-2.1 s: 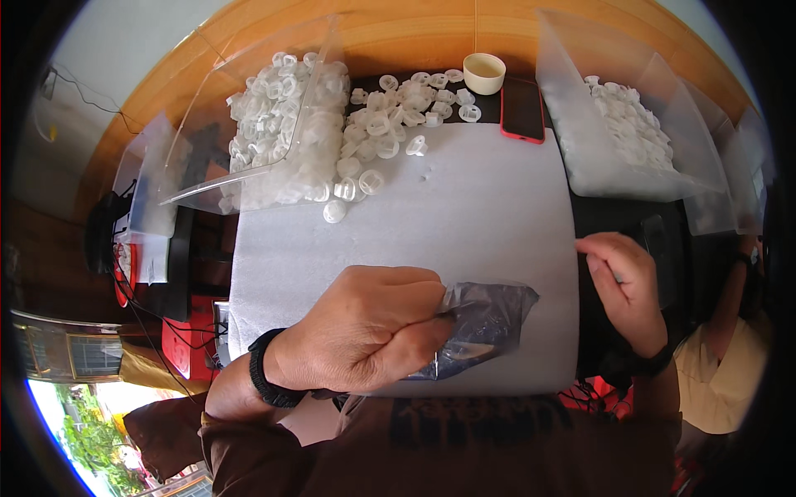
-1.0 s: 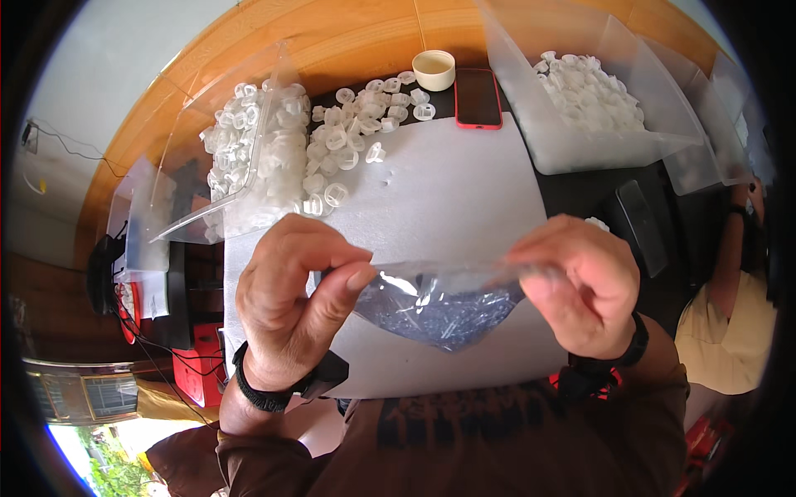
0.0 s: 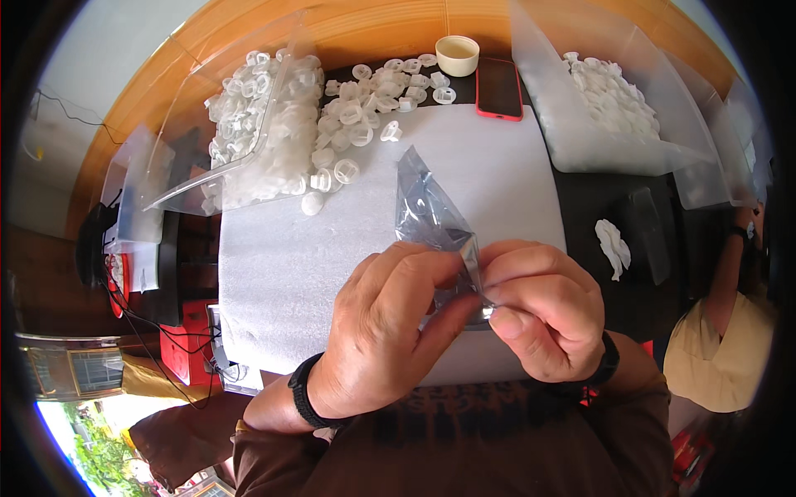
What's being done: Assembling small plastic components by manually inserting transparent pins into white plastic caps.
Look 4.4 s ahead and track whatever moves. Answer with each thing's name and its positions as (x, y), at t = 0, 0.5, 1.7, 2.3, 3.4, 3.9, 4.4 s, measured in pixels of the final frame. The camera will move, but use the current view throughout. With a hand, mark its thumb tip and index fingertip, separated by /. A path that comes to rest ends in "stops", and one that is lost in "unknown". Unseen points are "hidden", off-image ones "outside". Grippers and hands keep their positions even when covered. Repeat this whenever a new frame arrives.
translucent blue-grey plastic bag: (435, 236) (428, 255) (445, 337) (451, 359) (456, 379) (458, 363) (465, 375)
left hand: (459, 304)/(449, 267) (434, 306)/(433, 294) (413, 408)/(421, 398) (428, 409)/(410, 405) (417, 444)/(417, 434) (442, 394)/(440, 355) (451, 411)/(434, 378)
right hand: (484, 315)/(493, 296) (470, 327)/(465, 293) (483, 396)/(513, 386) (476, 407)/(503, 393) (488, 427)/(504, 417) (469, 384)/(462, 358) (478, 390)/(482, 380)

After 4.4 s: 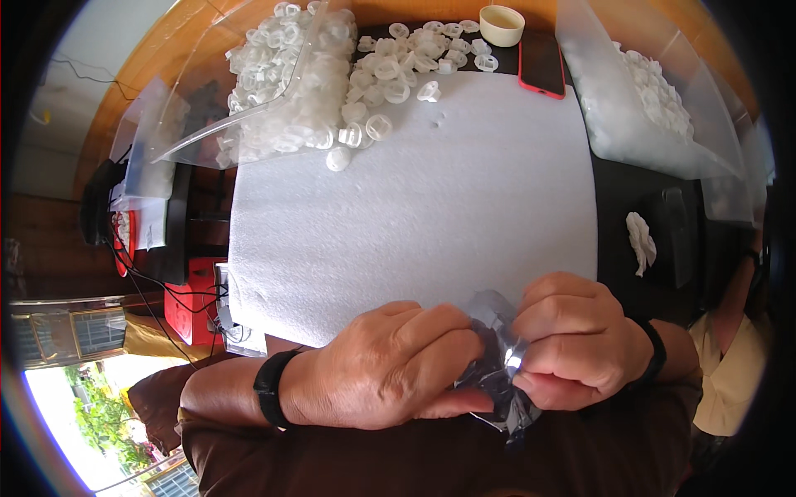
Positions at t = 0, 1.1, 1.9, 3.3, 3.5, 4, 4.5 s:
translucent blue-grey plastic bag: (498, 358) (488, 362) (488, 372) (498, 367) (494, 368) (516, 334) (511, 300)
left hand: (475, 395)/(464, 359) (448, 388)/(423, 386) (444, 435)/(440, 424) (449, 420)/(438, 413) (448, 422)/(433, 413) (497, 369)/(467, 352) (496, 282)/(508, 268)
right hand: (510, 375)/(517, 365) (511, 386)/(551, 363) (521, 409)/(543, 398) (542, 394)/(564, 386) (536, 397)/(554, 388) (525, 339)/(556, 312) (548, 327)/(559, 293)

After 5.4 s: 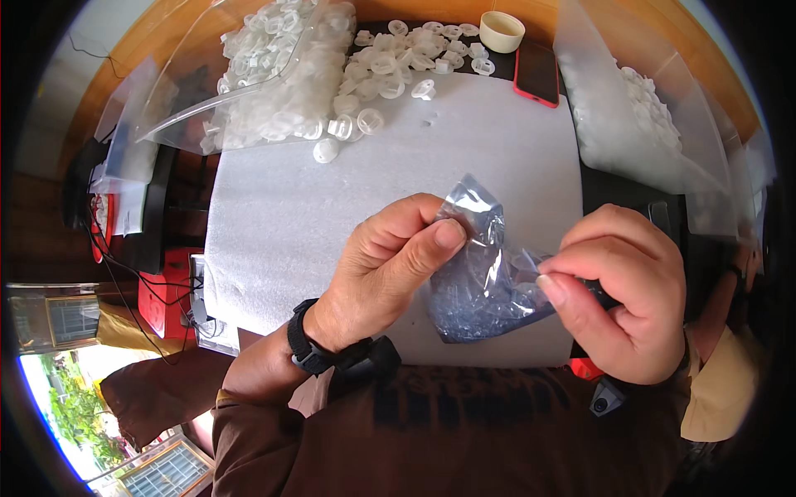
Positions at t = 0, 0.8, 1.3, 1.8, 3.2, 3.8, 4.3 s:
translucent blue-grey plastic bag: (481, 273) (490, 277) (495, 278) (480, 279) (490, 305) (485, 319) (463, 346)
left hand: (449, 227)/(469, 232) (488, 316)/(440, 286) (490, 321)/(455, 303) (478, 336)/(472, 320) (470, 355)/(449, 338) (455, 362)/(433, 347) (428, 394)/(408, 392)
right hand: (549, 285)/(558, 265) (564, 284)/(565, 281) (538, 270)/(505, 254) (509, 329)/(512, 298) (501, 350)/(515, 321) (486, 363)/(511, 339) (521, 390)/(532, 368)

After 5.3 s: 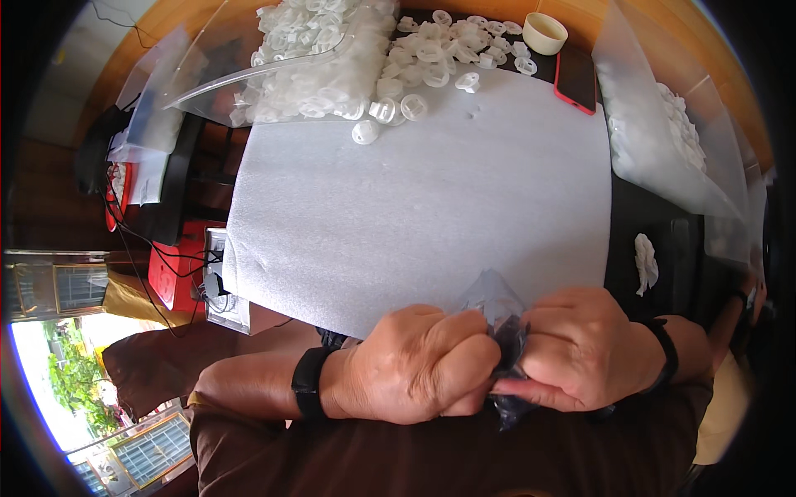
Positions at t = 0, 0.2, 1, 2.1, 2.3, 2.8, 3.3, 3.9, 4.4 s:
translucent blue-grey plastic bag: (500, 333) (496, 346) (496, 366) (530, 351) (529, 339) (508, 331) (522, 336) (513, 336) (493, 316)
left hand: (482, 368)/(470, 360) (480, 400)/(450, 396) (460, 429)/(439, 421) (485, 398)/(511, 355) (455, 397)/(459, 377) (460, 402)/(467, 383) (468, 335)/(488, 303) (459, 271)/(500, 246) (446, 260)/(504, 238)
right hand: (498, 383)/(537, 362) (505, 412)/(541, 390) (548, 429)/(573, 409) (542, 362)/(578, 339) (557, 335)/(582, 319) (511, 394)/(527, 356) (510, 408)/(536, 404) (516, 410)/(538, 403) (604, 315)/(606, 246)

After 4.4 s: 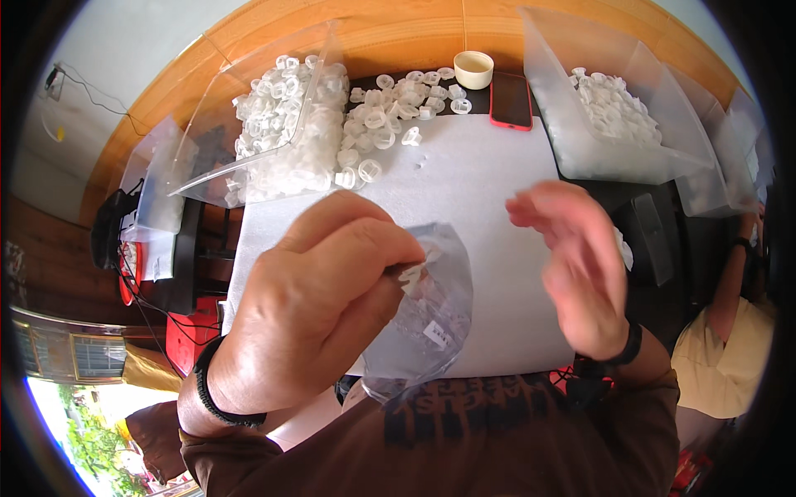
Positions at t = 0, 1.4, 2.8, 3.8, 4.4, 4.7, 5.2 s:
translucent blue-grey plastic bag: (420, 313) (464, 202) (509, 204) (554, 178) (537, 199) (563, 185) (591, 154)
pile of transparent pins: hidden hidden (424, 259) (445, 246) stops
left hand: (377, 278)/(411, 253) (380, 339)/(353, 285) unknown
right hand: (534, 298)/(519, 241) (541, 162)/(504, 161) (570, 192)/(572, 139) (618, 175)/(611, 144) (600, 187)/(605, 147) (625, 185)/(618, 159) (616, 181)/(585, 170)

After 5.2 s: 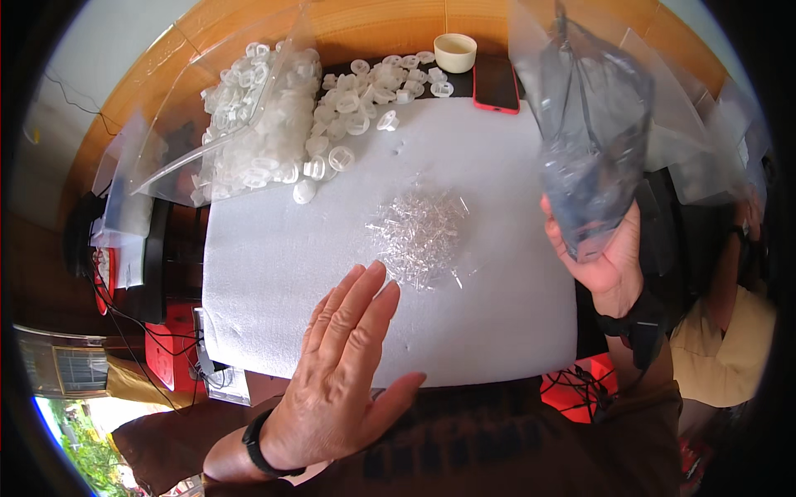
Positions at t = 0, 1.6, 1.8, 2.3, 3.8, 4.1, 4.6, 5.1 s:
translucent blue-grey plastic bag: (591, 137) (476, 49) (416, 32) (441, 49) (496, 77) stops
pile of transparent pins: (419, 234) (419, 234) (419, 234) (419, 234) (419, 234) (420, 246) (424, 250) (433, 248)
left hand: (410, 375)/(401, 282) (441, 236)/(437, 159) (462, 93)/(429, 49) (465, 80)/(451, 77) (484, 184)/(473, 122) (408, 325)/(425, 271) (410, 352)/(418, 296) (425, 321)/(437, 272)
right hand: (617, 168)/(584, 155) (505, 70)/(469, 68) (491, 52)/(447, 41) (495, 75)/(466, 92) (497, 141)/(507, 116) (466, 268)/(455, 244) (478, 290)/(467, 268) (500, 247)/(494, 231)

